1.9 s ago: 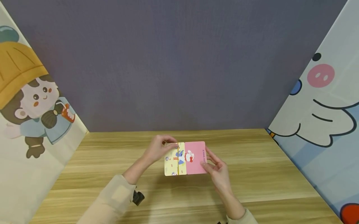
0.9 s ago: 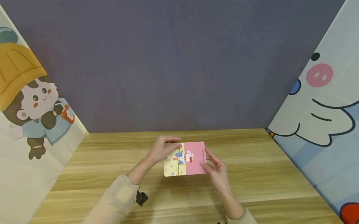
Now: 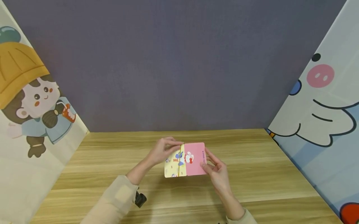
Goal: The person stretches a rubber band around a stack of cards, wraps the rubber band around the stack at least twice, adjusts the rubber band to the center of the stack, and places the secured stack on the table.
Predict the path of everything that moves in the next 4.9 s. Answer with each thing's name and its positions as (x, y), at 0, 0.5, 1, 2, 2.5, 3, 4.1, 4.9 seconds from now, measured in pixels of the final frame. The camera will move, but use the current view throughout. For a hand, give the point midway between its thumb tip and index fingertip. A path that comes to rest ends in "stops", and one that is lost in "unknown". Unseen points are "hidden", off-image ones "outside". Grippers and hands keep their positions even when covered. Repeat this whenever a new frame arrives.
pink and yellow stack of cartoon cards: (185, 160) (186, 158) (188, 158) (192, 148) (190, 147) (185, 151) (187, 152) (184, 153)
thin yellow rubber band: (179, 161) (180, 160) (182, 159) (186, 148) (185, 147) (184, 151) stops
left hand: (183, 148) (185, 145) (178, 142) (180, 167) (182, 167) (186, 169) (186, 171) (190, 171)
right hand: (205, 158) (206, 157) (208, 156) (213, 151) (212, 150) (208, 151) (209, 153) (205, 154)

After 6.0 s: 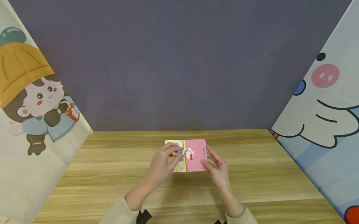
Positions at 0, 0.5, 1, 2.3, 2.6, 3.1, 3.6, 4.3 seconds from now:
pink and yellow stack of cartoon cards: (186, 156) (185, 157) (185, 158) (186, 158) (187, 157) (190, 155) (194, 145) (192, 147)
thin yellow rubber band: (185, 156) (184, 157) (184, 158) (186, 158) (187, 157) (190, 155) (194, 145) (192, 147)
left hand: (185, 154) (181, 144) (184, 145) (184, 144) (178, 144) (173, 153) (181, 147) (179, 149)
right hand: (208, 156) (205, 155) (205, 155) (206, 157) (208, 157) (212, 156) (213, 145) (207, 146)

